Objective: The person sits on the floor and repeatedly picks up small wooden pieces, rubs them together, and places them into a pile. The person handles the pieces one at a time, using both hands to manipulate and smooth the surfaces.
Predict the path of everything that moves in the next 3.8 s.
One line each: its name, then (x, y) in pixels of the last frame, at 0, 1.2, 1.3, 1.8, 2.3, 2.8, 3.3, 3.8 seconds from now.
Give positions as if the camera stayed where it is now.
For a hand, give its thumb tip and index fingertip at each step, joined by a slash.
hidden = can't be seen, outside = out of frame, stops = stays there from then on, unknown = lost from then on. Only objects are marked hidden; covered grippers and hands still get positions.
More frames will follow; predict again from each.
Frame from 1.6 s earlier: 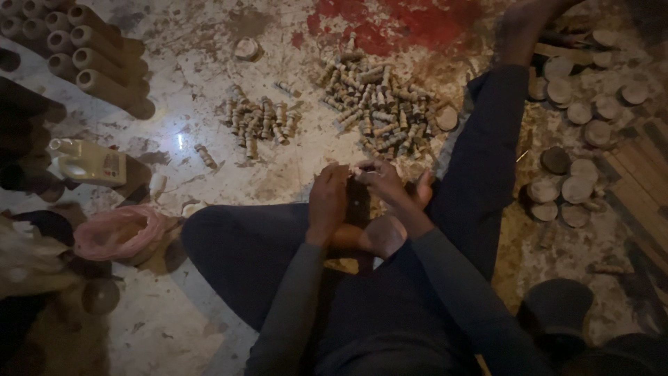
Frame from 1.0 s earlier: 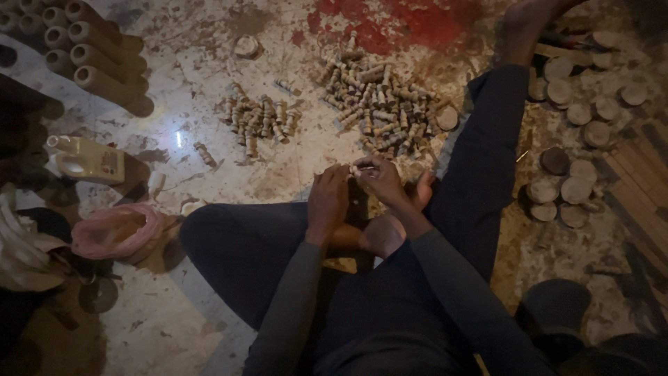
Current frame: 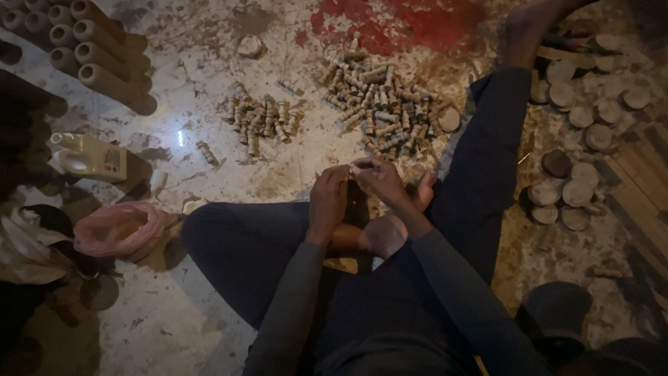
small brown sandpaper piece: (345, 170) (347, 172) (348, 172) (347, 171) (329, 169) (336, 172) (324, 173) (324, 178)
small turned wooden spindle: (356, 169) (359, 172) (359, 171) (358, 170) (353, 166) (352, 172) (352, 161) (368, 181)
left hand: (345, 179)/(347, 167) (345, 180)/(347, 167) (345, 181)/(348, 166) (345, 180)/(347, 166) (320, 168)/(324, 162) (337, 170)/(336, 164) (322, 169)/(321, 161) (321, 174)/(324, 167)

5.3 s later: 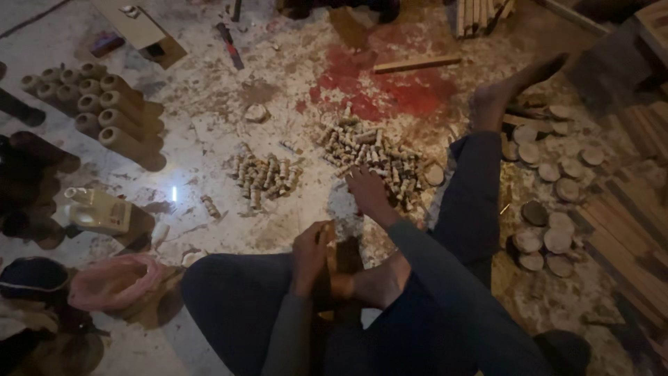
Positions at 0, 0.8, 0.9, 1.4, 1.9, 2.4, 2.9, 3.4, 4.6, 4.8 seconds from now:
small brown sandpaper piece: (329, 231) (340, 228) stops
left hand: (325, 227)/(327, 221) (334, 235)/(343, 220) (334, 236)/(342, 221) (335, 238)/(339, 220) (337, 241)/(339, 220) (340, 238)/(342, 220) (342, 239)/(343, 220) (339, 237)/(344, 218) stops
right hand: (350, 183)/(347, 174) (346, 233)/(345, 214) (345, 233)/(345, 211) (345, 229)/(346, 218) (344, 234)/(343, 221) (348, 229)/(343, 222) (348, 228)/(344, 212) (345, 225)/(345, 212) (350, 226)/(353, 209) (352, 228)/(351, 212)

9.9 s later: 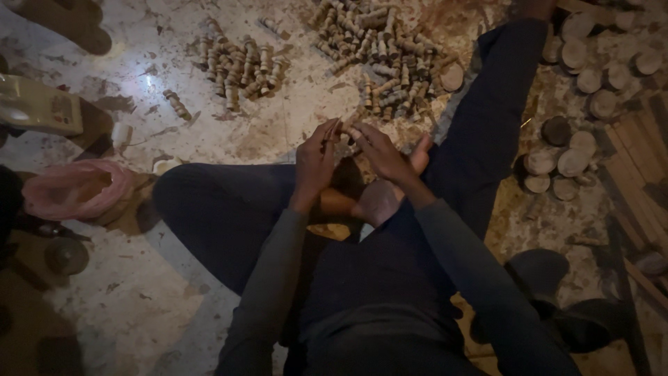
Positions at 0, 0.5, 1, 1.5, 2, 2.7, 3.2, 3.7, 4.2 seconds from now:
small turned wooden spindle: (348, 133) (341, 145) (340, 140) (378, 115) (348, 128) (340, 137) stops
right hand: (354, 135)/(353, 120) (348, 148)/(349, 133) (349, 145)/(348, 128) (374, 113)/(382, 96) (352, 131)/(353, 114) (345, 139)/(348, 124) (345, 139)/(347, 121) (345, 143)/(349, 129) (344, 143)/(346, 128)

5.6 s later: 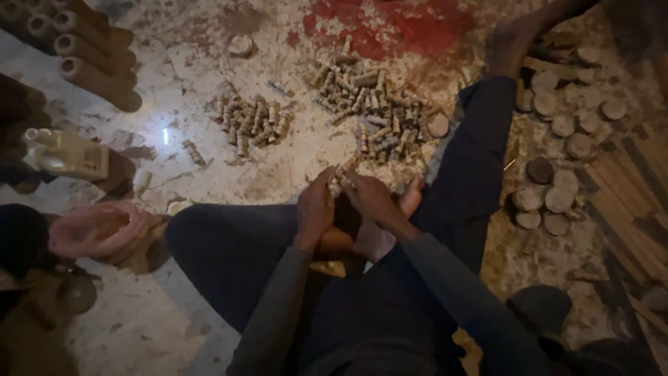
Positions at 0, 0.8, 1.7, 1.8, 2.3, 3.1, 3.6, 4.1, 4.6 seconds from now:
left hand: (327, 187)/(331, 168) (315, 179)/(320, 164) (330, 176)/(331, 165) (330, 174)/(332, 164) (338, 181)/(339, 172) (333, 176)/(333, 167) (339, 185)/(341, 170) stops
right hand: (344, 188)/(343, 172) (349, 178)/(351, 169) (348, 180)/(345, 167) (349, 181)/(346, 169) (350, 184)/(346, 175) (348, 181)/(347, 174) (350, 181)/(350, 171) (346, 179)/(345, 166) (346, 173)/(347, 166)

